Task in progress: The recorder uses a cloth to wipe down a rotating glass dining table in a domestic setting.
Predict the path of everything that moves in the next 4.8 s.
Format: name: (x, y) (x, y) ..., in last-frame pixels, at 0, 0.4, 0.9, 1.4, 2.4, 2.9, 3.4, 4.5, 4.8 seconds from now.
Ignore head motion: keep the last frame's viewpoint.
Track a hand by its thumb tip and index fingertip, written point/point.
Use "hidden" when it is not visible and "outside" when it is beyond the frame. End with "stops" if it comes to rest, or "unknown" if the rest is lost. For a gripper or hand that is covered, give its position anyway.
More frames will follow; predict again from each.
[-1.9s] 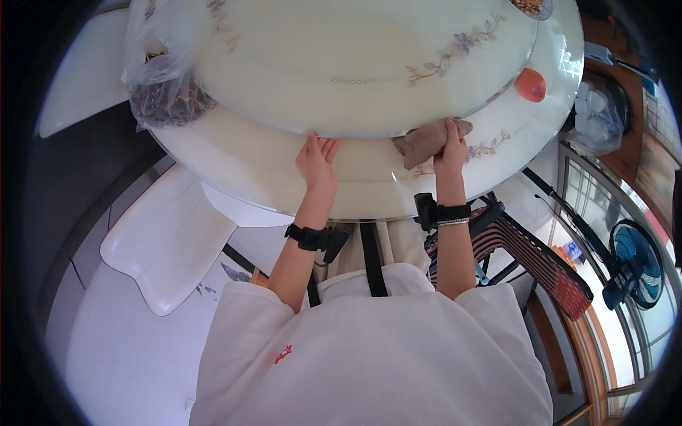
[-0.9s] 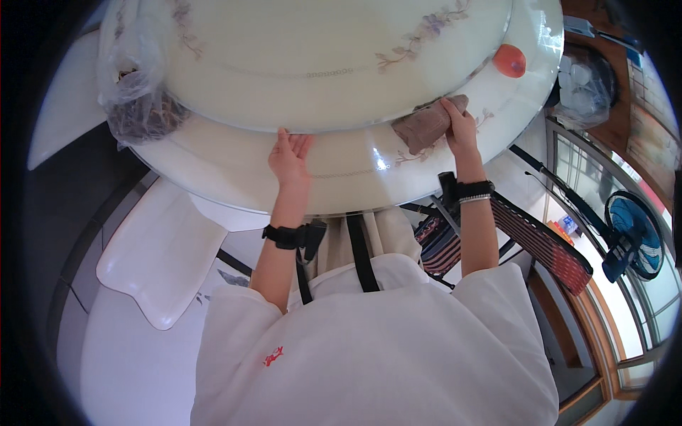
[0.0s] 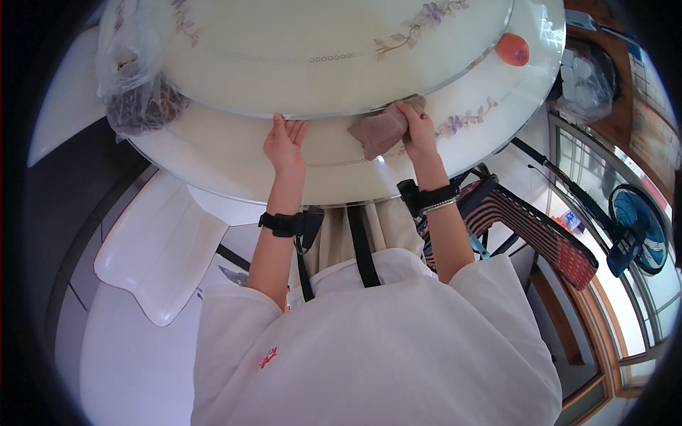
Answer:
brown cleaning cloth: (384, 129) (405, 119) (355, 138) (428, 106) (383, 125) (463, 88) (456, 92) (464, 89) (450, 96)
left hand: (273, 112)/(287, 112) (289, 114)/(303, 114) (300, 113)/(315, 113) (288, 114)/(301, 114) (279, 115)/(293, 115) (318, 117)/(328, 125) (326, 114)/(334, 114) (313, 115)/(317, 113) (311, 113)/(315, 115)
right hand: (399, 100)/(399, 99) (423, 94)/(419, 94) (373, 112)/(371, 110) (458, 81)/(448, 78) (412, 92)/(409, 94) (485, 55)/(481, 63) (478, 62)/(474, 66) (481, 55)/(476, 63) (469, 64)/(462, 72)

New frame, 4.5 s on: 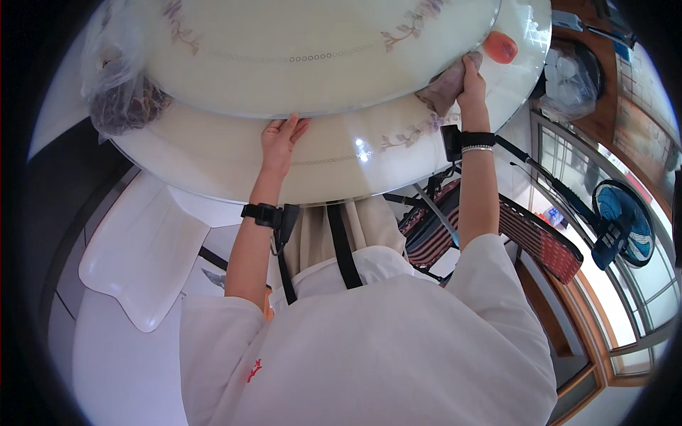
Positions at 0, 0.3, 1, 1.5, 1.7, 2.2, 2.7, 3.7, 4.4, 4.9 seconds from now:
brown cleaning cloth: (447, 86) (432, 94) (382, 116) (333, 137) (376, 133) (407, 88) (339, 117) (372, 109) (371, 122) (370, 123)
left hand: (295, 113)/(298, 111) (292, 111)/(296, 113) (288, 110)/(296, 113) (290, 108)/(296, 111) (288, 108)/(292, 107) (248, 100)/(262, 96) (246, 100)/(267, 96) (252, 100)/(269, 102) stops
right hand: (465, 53)/(459, 61) (452, 61)/(445, 70) (404, 86)/(401, 91) (352, 110)/(348, 112) (391, 102)/(401, 96) (412, 67)/(419, 51) (316, 113)/(307, 104) (373, 88)/(366, 78) (357, 105)/(351, 97) (361, 103)/(358, 96)

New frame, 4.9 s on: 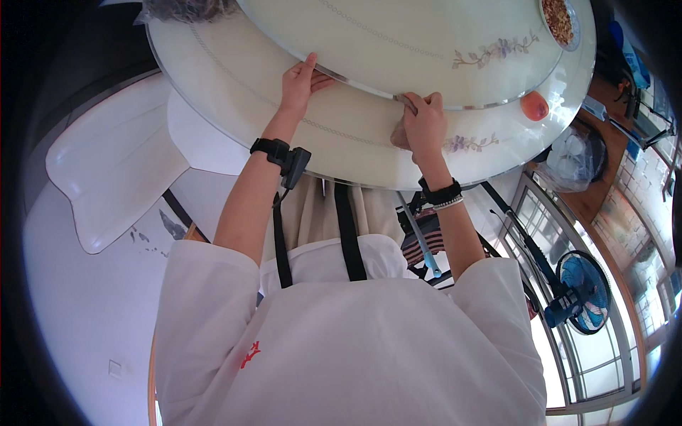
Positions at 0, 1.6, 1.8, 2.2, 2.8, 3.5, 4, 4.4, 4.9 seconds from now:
brown cleaning cloth: (406, 122) (403, 122) (403, 121) (396, 125) (392, 132) (403, 125) (423, 112) (403, 130) (440, 82)
left hand: (313, 50)/(323, 61) (317, 51)/(326, 64) (317, 52)/(327, 65) (308, 49)/(321, 60) (318, 56)/(329, 68) (326, 60)/(335, 75) stops
right hand: (407, 102)/(406, 94) (407, 95)/(415, 93) (413, 86)/(421, 86) (402, 93)/(410, 94) (402, 102)/(411, 103) (414, 94)/(422, 97) (435, 76)/(443, 80) (413, 101)/(422, 101) (471, 47)/(478, 51)

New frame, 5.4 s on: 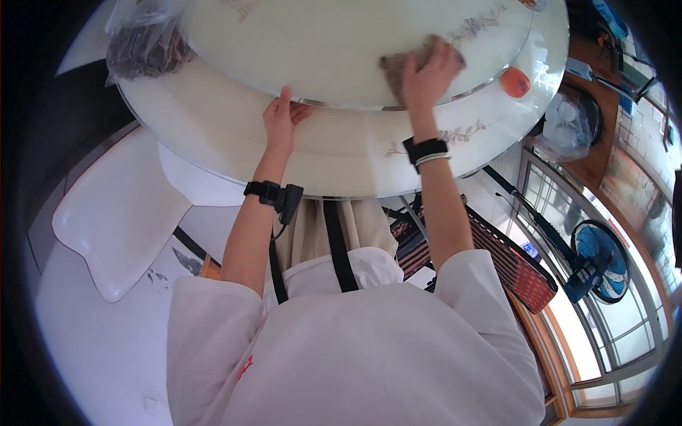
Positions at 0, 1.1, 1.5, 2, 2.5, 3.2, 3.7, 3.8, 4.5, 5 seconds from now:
brown cleaning cloth: (416, 69) (453, 40) (330, 64) (461, 44) (355, 85) (434, 3) (432, 4) (427, 18) (415, 26) (458, 3)
left hand: (285, 86)/(297, 94) (280, 87)/(293, 95) (278, 87)/(289, 97) (287, 87)/(297, 96) (291, 88)/(303, 98) (286, 95)/(301, 105) (285, 92)/(299, 102) (283, 91)/(298, 100) (284, 92)/(300, 101) (293, 95)/(303, 107)
right hand: (412, 53)/(436, 38) (454, 16)/(472, 5) (310, 61)/(304, 34) (465, 24)/(474, 10) (334, 83)/(334, 54) outside outside outside (410, 9)/outside outside

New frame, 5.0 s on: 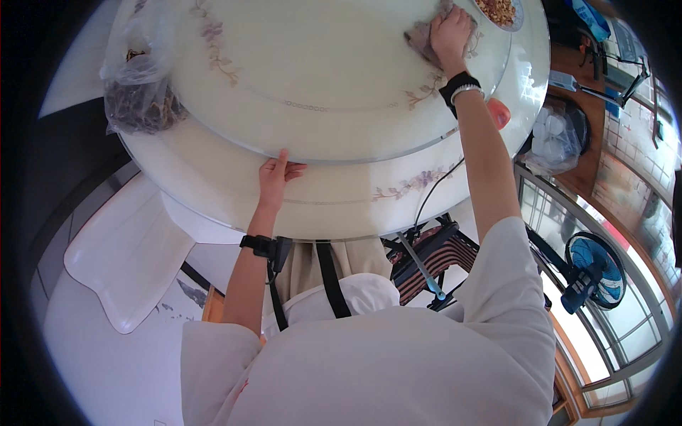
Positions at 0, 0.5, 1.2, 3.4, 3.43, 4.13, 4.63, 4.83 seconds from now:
brown cleaning cloth: (435, 35) (306, 115) (445, 60) (357, 146) (364, 149) (365, 140) (296, 125) (318, 131)
right hand: (438, 17)/(456, 6) (288, 118)/(279, 88) (443, 37)/(458, 24) (347, 152)/(328, 134) (355, 156)/(335, 138) (346, 151)/(335, 122) (266, 132)/(253, 107) (296, 138)/(280, 116)

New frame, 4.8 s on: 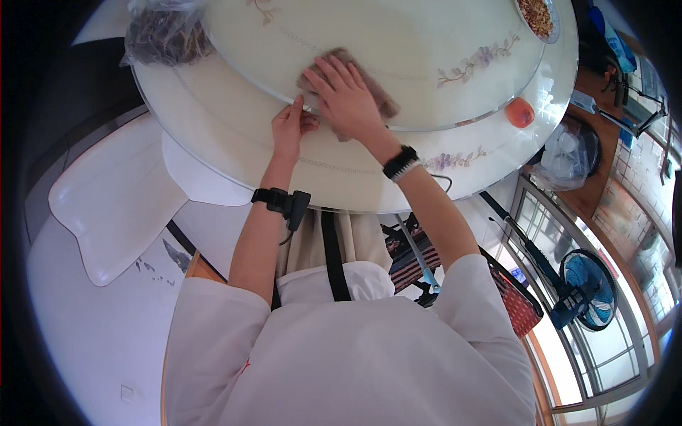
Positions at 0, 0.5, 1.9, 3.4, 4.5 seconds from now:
brown cleaning cloth: (347, 92) (409, 123) (403, 123) (400, 145) (400, 131)
right hand: (323, 95)/(311, 69) (408, 115)/(403, 94) (396, 117)/(393, 105) (398, 132)/(393, 125) (396, 114)/(392, 106)

